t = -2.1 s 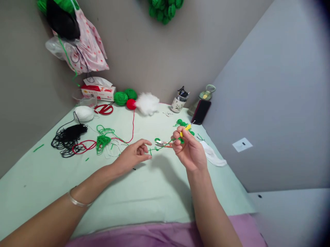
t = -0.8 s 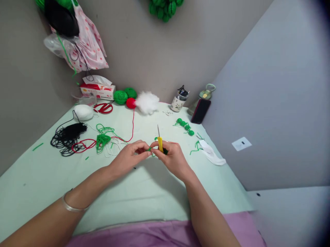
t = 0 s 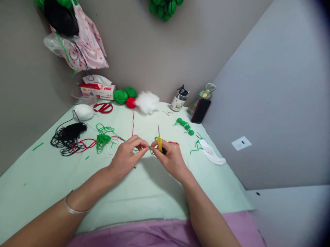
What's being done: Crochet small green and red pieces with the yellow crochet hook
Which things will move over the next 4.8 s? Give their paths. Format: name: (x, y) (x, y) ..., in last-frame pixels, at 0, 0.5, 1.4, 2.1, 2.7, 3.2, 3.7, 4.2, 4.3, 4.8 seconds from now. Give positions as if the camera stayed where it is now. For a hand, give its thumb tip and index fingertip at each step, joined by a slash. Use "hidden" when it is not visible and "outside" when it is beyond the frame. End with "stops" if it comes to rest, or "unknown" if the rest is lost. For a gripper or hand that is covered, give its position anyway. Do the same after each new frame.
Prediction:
yellow crochet hook: (160, 143) (170, 137) (168, 136) (165, 135) (162, 137) (162, 138) (159, 139) (165, 136) stops
left hand: (147, 148)/(149, 151) (142, 146)/(142, 148) (146, 144)/(146, 145) (149, 142)/(147, 140) (149, 143)/(147, 144) (148, 141)/(145, 147) (146, 141)/(145, 144) (141, 139)/(141, 139) (146, 142)/(145, 143) (147, 143)/(146, 146)
right hand: (152, 148)/(151, 150) (160, 141)/(160, 143) (157, 143)/(158, 144) (155, 143)/(156, 145) (152, 145)/(153, 147) (152, 148)/(153, 149) (151, 150)/(151, 151) (156, 145)/(156, 146) (156, 144)/(156, 146) (154, 143)/(154, 145)

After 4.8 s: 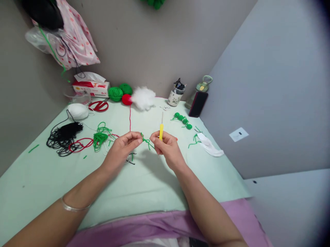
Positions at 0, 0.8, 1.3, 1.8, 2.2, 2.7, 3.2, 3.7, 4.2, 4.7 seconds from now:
yellow crochet hook: (161, 131) (163, 131) (160, 133) (159, 135) (158, 135) (157, 136) stops
left hand: (143, 139)/(143, 141) (144, 139)/(143, 142) (143, 139)/(141, 140) (142, 142)/(145, 141) stops
right hand: (150, 138)/(151, 140) (150, 136)/(153, 141) (148, 141)/(149, 142) (146, 143)/(147, 144) (148, 142)/(146, 145) (147, 143)/(146, 146) (147, 143)/(147, 146) (150, 145)/(150, 145) (148, 147)/(148, 147) (150, 144)/(152, 147)

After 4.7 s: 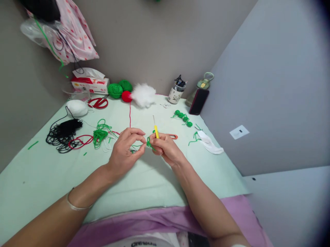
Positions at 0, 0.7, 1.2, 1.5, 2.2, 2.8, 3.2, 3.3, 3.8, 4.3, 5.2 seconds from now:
yellow crochet hook: (156, 131) (156, 132) (160, 130) (160, 131) (157, 133) (161, 129) (164, 132) (162, 134) (155, 137) (158, 134) (161, 132)
left hand: (142, 142)/(146, 143) (143, 143)/(146, 143) (145, 140)/(144, 141) (145, 141)/(144, 141) (145, 142)/(145, 142) (140, 136)/(139, 139) (142, 137)/(139, 140) (142, 138)/(140, 140) (142, 141)/(142, 142) (142, 141)/(142, 142) (139, 136)/(137, 138)
right hand: (150, 142)/(152, 144) (149, 144)/(150, 144) (150, 140)/(151, 140) (150, 141)/(151, 142) (148, 144)/(149, 145) (153, 140)/(154, 140) (149, 139)/(148, 138) (147, 140)/(146, 139) (147, 143)/(146, 144) (150, 144)/(150, 145) (148, 139)/(151, 140)

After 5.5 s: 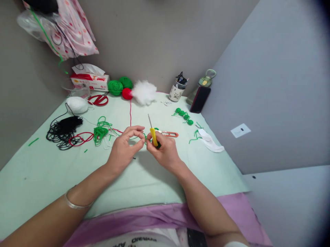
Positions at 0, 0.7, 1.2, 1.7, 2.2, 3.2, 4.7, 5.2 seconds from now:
yellow crochet hook: (153, 134) (164, 132) (150, 139) (162, 129) (161, 128) (168, 125) (158, 131) (158, 131)
small green crocheted piece: (158, 145) (166, 142) hidden hidden hidden hidden hidden hidden
left hand: (144, 139)/(143, 141) (141, 135)/(139, 137) (145, 137)/(143, 140) (144, 134)/(143, 137) (145, 135)/(146, 134) (147, 138)/(145, 140) (148, 140)/(146, 143) (146, 138)/(145, 140)
right hand: (149, 141)/(148, 143) (149, 138)/(150, 140) (149, 140)/(144, 139) (151, 135)/(150, 138) (149, 135)/(150, 139) (158, 130)/(159, 133) (148, 138)/(150, 141) (147, 137)/(149, 141)

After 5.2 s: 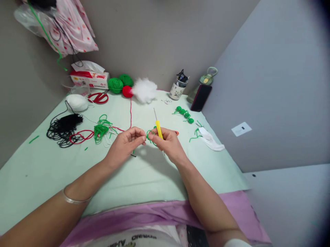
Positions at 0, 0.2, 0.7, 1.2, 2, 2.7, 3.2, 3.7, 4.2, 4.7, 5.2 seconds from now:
yellow crochet hook: (159, 129) (159, 129) (158, 129) (158, 129) (159, 129) (157, 127) (166, 126) (158, 130) stops
right hand: (148, 135)/(150, 139) (148, 135)/(150, 139) (148, 138)/(150, 140) (147, 137)/(149, 139) (152, 139)/(152, 139) (150, 136)/(152, 141) (154, 131)/(156, 135) (148, 137)/(149, 140) (150, 138)/(150, 141) (149, 134)/(148, 136) (150, 137)/(151, 139)

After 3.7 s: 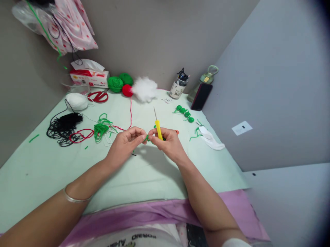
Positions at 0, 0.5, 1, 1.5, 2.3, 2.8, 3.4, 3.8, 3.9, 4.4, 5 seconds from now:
yellow crochet hook: (158, 128) (159, 128) (160, 127) (160, 128) (161, 130) (164, 126) (169, 121) (159, 127) (160, 127) (157, 128) (164, 121)
tangled green yarn strand: (147, 138) (147, 138) (147, 137) (147, 137) (145, 136) (148, 133) (143, 128) (141, 130) (141, 131) stops
left hand: (147, 135)/(147, 138) (148, 137)/(147, 139) (146, 135)/(145, 138) (145, 136)/(143, 138) (140, 128)/(140, 132) (135, 124)/(135, 128) (120, 111)/(118, 121) (122, 111)/(117, 123) (126, 113)/(122, 122) (143, 134)/(142, 137) (139, 130)/(137, 131)
right hand: (148, 136)/(149, 139) (149, 137)/(150, 139) (149, 132)/(148, 135) (150, 136)/(151, 138) (151, 139)/(151, 140) (154, 133)/(155, 134) (157, 124)/(155, 127) (148, 133)/(149, 137) (149, 132)/(149, 136) (146, 134)/(147, 138) (155, 129)/(156, 131)

